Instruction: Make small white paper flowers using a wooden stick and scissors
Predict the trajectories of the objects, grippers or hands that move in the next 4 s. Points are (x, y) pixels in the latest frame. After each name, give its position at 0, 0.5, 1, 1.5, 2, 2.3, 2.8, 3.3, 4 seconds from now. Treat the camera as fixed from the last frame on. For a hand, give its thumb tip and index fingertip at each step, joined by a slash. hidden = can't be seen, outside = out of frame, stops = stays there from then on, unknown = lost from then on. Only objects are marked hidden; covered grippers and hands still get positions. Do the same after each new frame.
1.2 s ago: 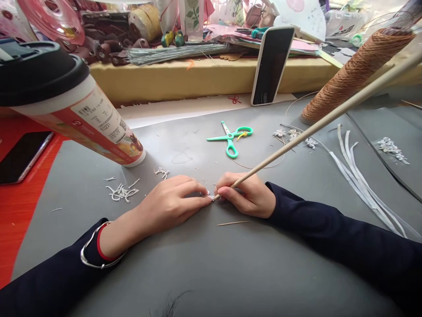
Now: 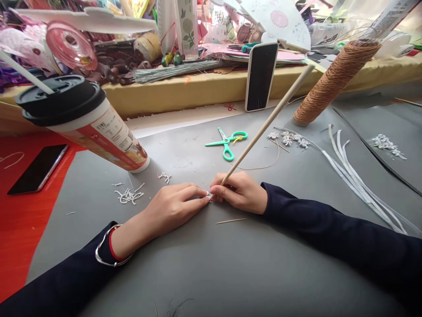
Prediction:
long wooden stick: (267, 124) (289, 126) (304, 156) (284, 127) (288, 130) (295, 129) (296, 150) (310, 117) (292, 120)

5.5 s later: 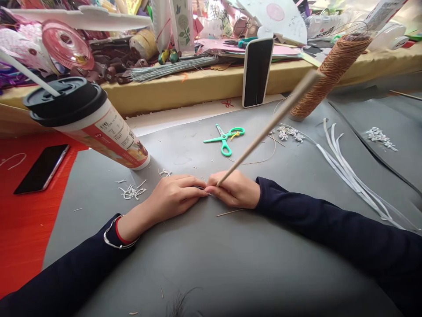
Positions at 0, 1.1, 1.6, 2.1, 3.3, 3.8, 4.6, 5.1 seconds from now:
long wooden stick: (268, 129) (314, 154) (246, 213) (246, 209) (311, 143) (392, 137) hidden (269, 245)
small white paper flower: (207, 192) (204, 194) (201, 190) (203, 190) (289, 128) hidden hidden hidden
white paper strip: hidden hidden hidden hidden hidden hidden outside (199, 170)
left hand: (200, 195)/(208, 194) (201, 203)/(206, 191) (198, 194)/(202, 186) (198, 195)/(200, 188) (191, 184)/(192, 191) (193, 187)/(186, 198) (189, 173)/(193, 177) (172, 146)/(181, 143)
right hand: (207, 192)/(211, 195) (228, 160)/(219, 167) (210, 194)/(213, 191) (211, 193)/(214, 190) (298, 121)/(308, 115) unknown

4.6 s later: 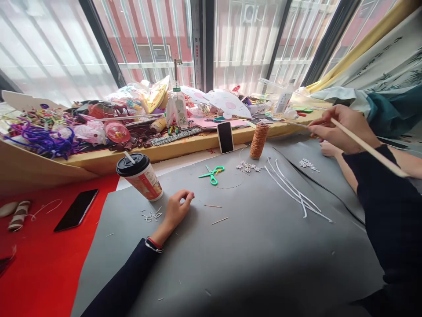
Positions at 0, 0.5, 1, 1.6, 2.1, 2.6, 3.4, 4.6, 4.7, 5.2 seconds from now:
long wooden stick: (366, 146) (240, 232) (237, 252) (240, 222) (239, 217) (241, 216) (263, 192) (260, 194) (254, 198) (252, 202)
white paper strip: (298, 124) (199, 192) (189, 209) (208, 217) (207, 218) (209, 221) (217, 192) (205, 186) (202, 188) (204, 191)
left hand: (194, 194)/(195, 197) (184, 180)/(188, 179) (180, 183)/(181, 178) (213, 199)/(215, 195) (215, 201)/(217, 194) (215, 201)/(219, 197) (209, 206)/(209, 206) (187, 186)/(184, 186) (182, 184)/(181, 183) (189, 188)/(193, 186)
right hand: (303, 130)/(319, 124) (210, 201)/(217, 200) (212, 239)/(215, 246) (214, 198)/(225, 193) (216, 195)/(224, 192) (215, 195)/(225, 191) (229, 179)/(238, 178) (222, 185)/(232, 183) (218, 190)/(227, 187) (217, 192)/(226, 190)

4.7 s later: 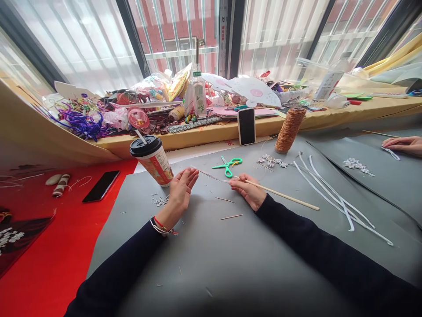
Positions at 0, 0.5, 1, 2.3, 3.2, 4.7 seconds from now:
long wooden stick: (277, 193) (278, 200) (290, 159) (228, 178) stops
white paper strip: (214, 177) (216, 181) (210, 182) (218, 194) (213, 203) (216, 192)
left hand: (192, 170)/(191, 169) (199, 175)/(203, 173) (196, 173)/(199, 173) (206, 180)/(212, 182) (208, 184)/(214, 184) (211, 195)/(215, 194)
right hand: (232, 181)/(243, 180) (230, 183)/(241, 183) (237, 172)/(239, 175) (222, 188)/(212, 185) (213, 189)/(212, 189) (221, 192)/(219, 192)

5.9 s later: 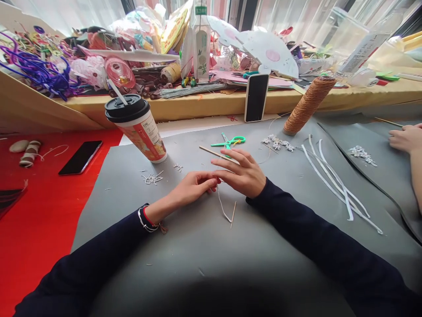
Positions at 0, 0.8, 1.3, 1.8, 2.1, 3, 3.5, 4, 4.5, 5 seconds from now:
white paper strip: (220, 199) (207, 191) (208, 185) (215, 188) (216, 181) (220, 185) (215, 174) (210, 176) (209, 189) (212, 189)
left hand: (219, 180)/(222, 185) (215, 174)/(218, 177) (209, 168)/(212, 168) (210, 170)/(215, 167) (208, 168)/(213, 163) (212, 169)/(217, 169) (209, 167)/(212, 167) (207, 167)/(210, 167) (213, 173)/(217, 176) (217, 179)/(217, 184)
right hand: (220, 176)/(213, 176) (219, 173)/(219, 173) (217, 176)/(207, 168) (217, 180)/(212, 174) (217, 182)/(212, 170) (220, 177)/(213, 178) (221, 176)/(213, 166) (220, 179)/(210, 172) (218, 181)/(215, 180) (222, 179)/(221, 178)

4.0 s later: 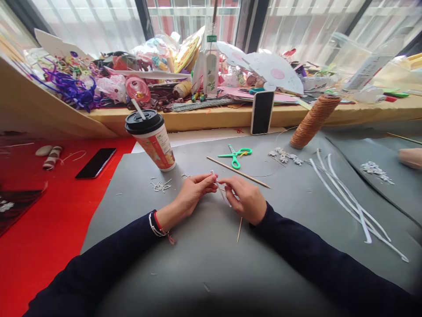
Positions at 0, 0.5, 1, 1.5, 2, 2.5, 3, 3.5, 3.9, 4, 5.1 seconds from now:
white paper strip: (220, 187) (219, 199) (221, 200) (215, 205) (227, 188) (225, 185) (227, 185) (222, 171) (219, 178) (221, 183) (224, 195)
left hand: (217, 177)/(220, 178) (223, 184)/(226, 187) (227, 190)/(226, 194) (227, 198)/(227, 202) (222, 192)/(228, 190) (220, 188)/(225, 187) (220, 187)/(227, 187) (211, 169)/(217, 171) (221, 179)/(226, 181) (222, 180)/(226, 185) (228, 190)/(227, 189)
right hand: (230, 190)/(220, 183) (227, 191)/(224, 191) (232, 190)/(231, 189) (230, 194)/(224, 192) (231, 187)/(229, 185) (231, 183)/(227, 183) (233, 185)/(227, 183) (238, 179)/(236, 179) (227, 191)/(224, 189) (231, 188)/(225, 185) (231, 189)/(231, 190)

